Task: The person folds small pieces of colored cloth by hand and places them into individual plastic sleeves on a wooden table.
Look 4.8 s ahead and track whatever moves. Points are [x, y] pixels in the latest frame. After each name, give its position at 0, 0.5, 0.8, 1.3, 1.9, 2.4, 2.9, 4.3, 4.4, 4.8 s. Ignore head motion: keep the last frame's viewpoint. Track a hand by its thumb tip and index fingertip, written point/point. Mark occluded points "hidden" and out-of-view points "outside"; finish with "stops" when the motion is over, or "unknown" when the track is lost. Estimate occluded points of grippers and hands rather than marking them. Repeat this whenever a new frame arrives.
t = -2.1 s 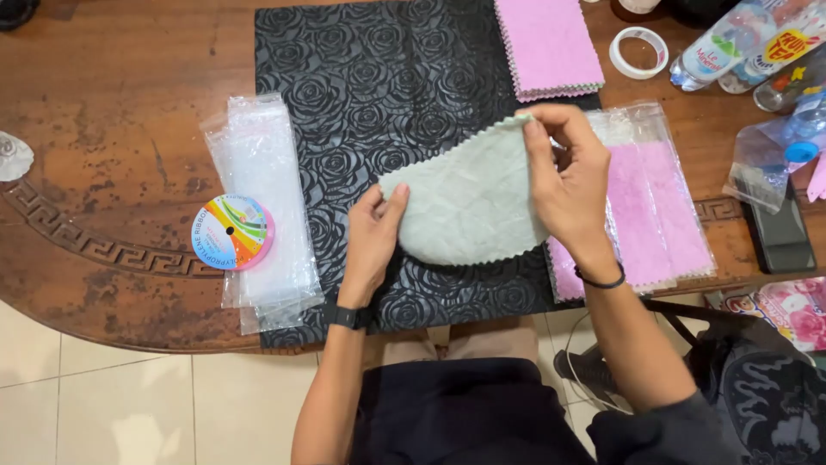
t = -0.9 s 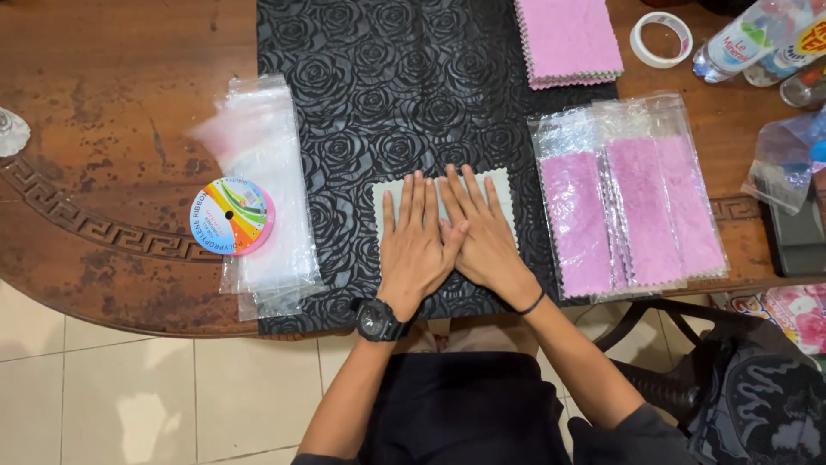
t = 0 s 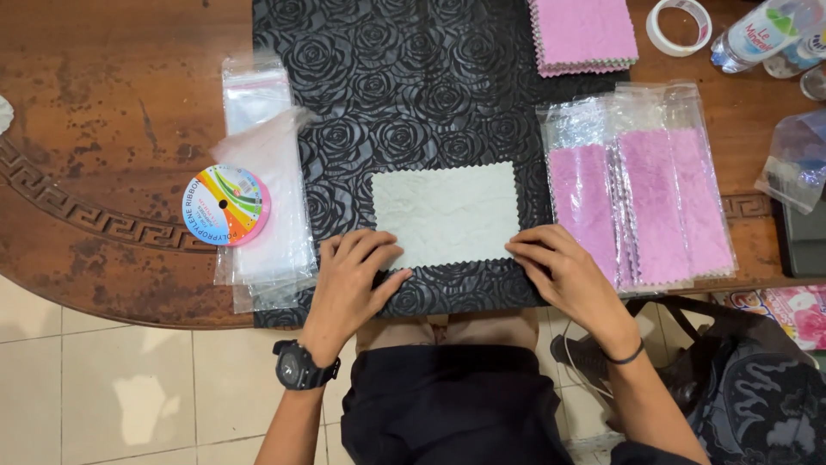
green cloth with grey back: [445, 216] [445, 202] [447, 198] [446, 192] [440, 192] [444, 189] [438, 189] [449, 227] stops
left hand: [409, 273]/[402, 254] [394, 230]/[394, 225] [380, 198]/[383, 189] [378, 177]/[376, 179] [389, 180]/[374, 163] [475, 238]/[428, 172] [431, 229]/[378, 175] [247, 243]/[231, 230] [234, 241]/[206, 223] [253, 229]/[207, 205]
right hand: [517, 261]/[508, 253] [516, 224]/[509, 213] [518, 189]/[512, 175] [512, 173]/[510, 169] [491, 191]/[488, 163] [427, 234]/[431, 180] [463, 219]/[490, 169] [323, 190]/[312, 181] [290, 165]/[291, 154] [280, 161]/[293, 122]

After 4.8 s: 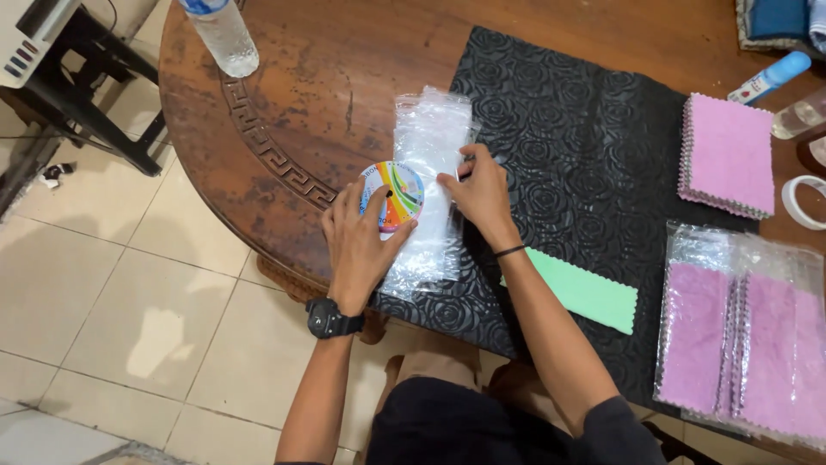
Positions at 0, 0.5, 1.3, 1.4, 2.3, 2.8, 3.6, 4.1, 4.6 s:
green cloth with grey back: [572, 289] [572, 289] [572, 289] [572, 289] [567, 285] [578, 296] [623, 277] [668, 302] [658, 308]
clear plastic sleeve: [432, 187] [480, 211] [528, 277] [531, 277] [491, 278] [488, 283] [521, 301] [536, 312] [541, 302]
left hand: [415, 223]/[386, 189] [421, 205]/[397, 183] [549, 235]/[548, 229] [544, 235]/[544, 230] [499, 240]/[504, 238] [496, 239]/[500, 236] [551, 255]/[546, 246] [583, 296]/[580, 262] [572, 317]/[582, 275]
right hand: [441, 178]/[463, 153] [481, 182]/[513, 160] [530, 305]/[533, 281] [533, 305]/[537, 280] [540, 273]/[539, 259] [533, 293]/[527, 287] [627, 267]/[626, 245] [624, 283]/[609, 275] [617, 291]/[601, 284]

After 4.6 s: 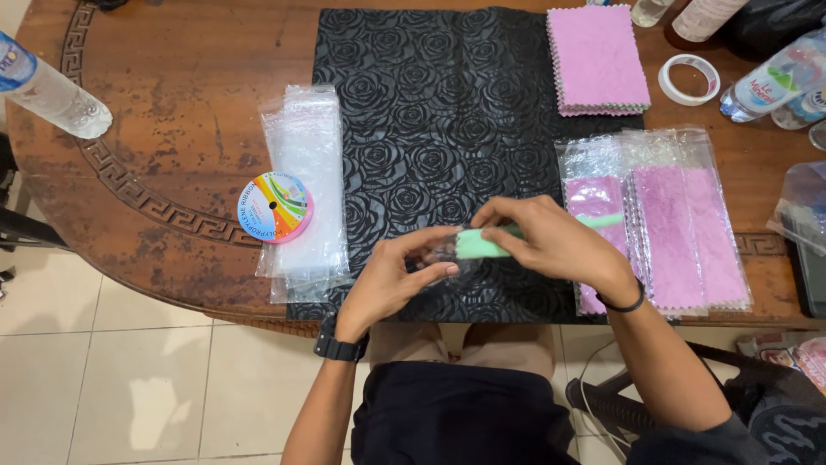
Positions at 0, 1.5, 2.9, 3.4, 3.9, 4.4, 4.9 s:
green cloth with grey back: [536, 234] [473, 229] [486, 201] [470, 223] [487, 218] [469, 232] [458, 246]
clear plastic sleeve: [426, 265] [428, 255] [420, 292] [428, 273] [449, 268] [449, 262] [451, 256]
left hand: [456, 270]/[457, 226] [444, 251]/[446, 233] [447, 253]/[448, 229] [452, 251]/[447, 219] [471, 247]/[465, 209] [467, 244]/[464, 207] [468, 233]/[463, 196]
right hand: [484, 232]/[473, 230] [493, 243]/[490, 247] [507, 196]/[530, 142] [474, 213]/[480, 186] [486, 187]/[512, 152] [476, 196]/[485, 176] [477, 203]/[481, 196]

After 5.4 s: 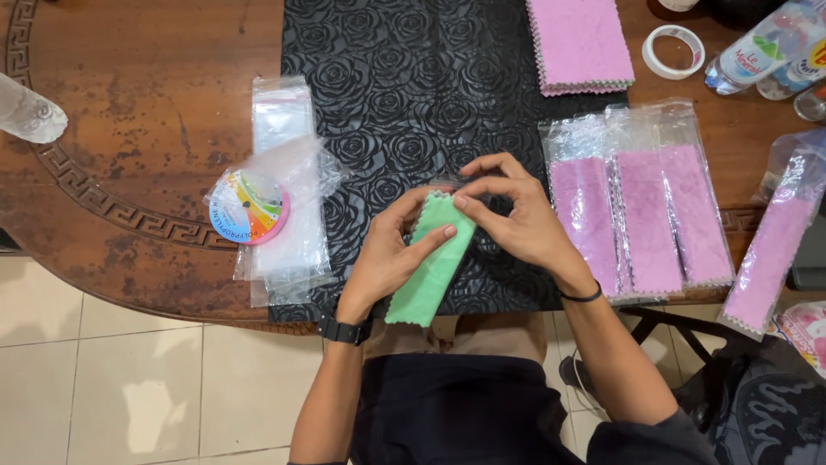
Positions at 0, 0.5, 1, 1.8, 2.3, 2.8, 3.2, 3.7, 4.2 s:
green cloth with grey back: [430, 258] [427, 266] [425, 271] [462, 246] [514, 182] [608, 172] [677, 200] [692, 216] [674, 208]
clear plastic sleeve: [430, 256] [429, 258] [429, 261] [462, 231] [516, 165] [612, 154] [676, 183] [688, 200] [671, 193]
pink cloth in plastic sleeve: [772, 243] [772, 243] [772, 243] [772, 243] [772, 243] [772, 243] [772, 243] [785, 231] [741, 253]
left hand: [456, 228]/[452, 185] [452, 224]/[444, 178] [452, 224]/[446, 183] [401, 181]/[419, 152] [486, 216]/[469, 156] [615, 154]/[612, 132] [669, 156]/[634, 125] [687, 200]/[695, 154] [672, 213]/[673, 174]
right hand: [457, 204]/[454, 197] [459, 203]/[455, 214] [457, 207]/[456, 226] [483, 194]/[485, 172] [547, 152]/[615, 92] [617, 230]/[628, 194] [700, 265]/[722, 244] [732, 266]/[739, 254] [750, 283]/[786, 282]

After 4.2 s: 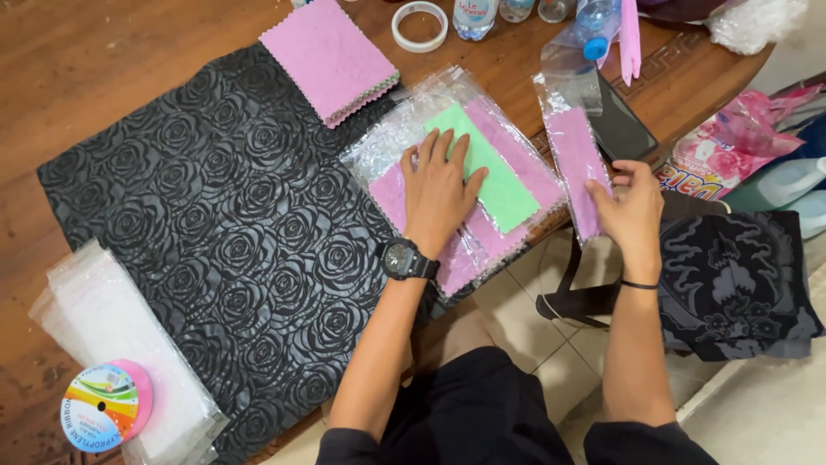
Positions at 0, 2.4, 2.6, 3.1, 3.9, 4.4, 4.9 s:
green cloth with grey back: [483, 168] [440, 200] stops
pink cloth in plastic sleeve: [574, 158] [447, 180] stops
pink cloth with grey back: [328, 57] [328, 57] [328, 57] [321, 57] [242, 142] [251, 229] [299, 288]
left hand: [484, 173]/[465, 140] [307, 147]/[311, 139] [325, 121]/[325, 109] [315, 109]/[322, 117] [173, 110]/[203, 106] [138, 249]/[156, 239] [240, 355]/[254, 359]
right hand: [590, 183]/[615, 165] outside [381, 423]/[364, 426] [381, 365]/[359, 363] [340, 250]/[322, 242] [324, 262]/[310, 247] [365, 273]/[359, 231]

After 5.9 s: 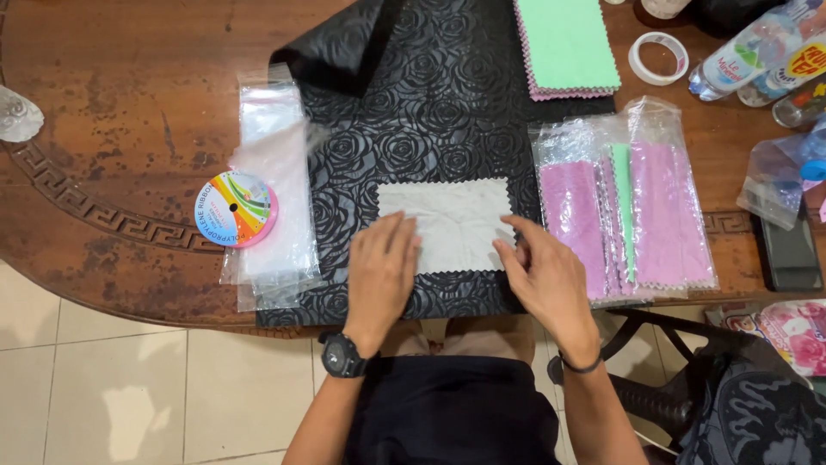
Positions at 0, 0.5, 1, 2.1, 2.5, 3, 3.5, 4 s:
pink cloth with grey back: [445, 225] [443, 223] [445, 222] [446, 225] [447, 222] [446, 211] [445, 204] [446, 201]
left hand: [415, 237]/[413, 218] [440, 234]/[419, 192] [439, 243]/[420, 200] [403, 273]/[402, 268] [405, 273]/[400, 261] [395, 224]/[390, 211] [386, 185]/[387, 183] [382, 181]/[378, 186]
right hand: [495, 244]/[500, 224] [446, 237]/[461, 192] [452, 240]/[471, 195] [504, 264]/[499, 259] [510, 246]/[503, 238] [507, 228]/[505, 215] [506, 186]/[499, 183] [505, 183]/[501, 179]

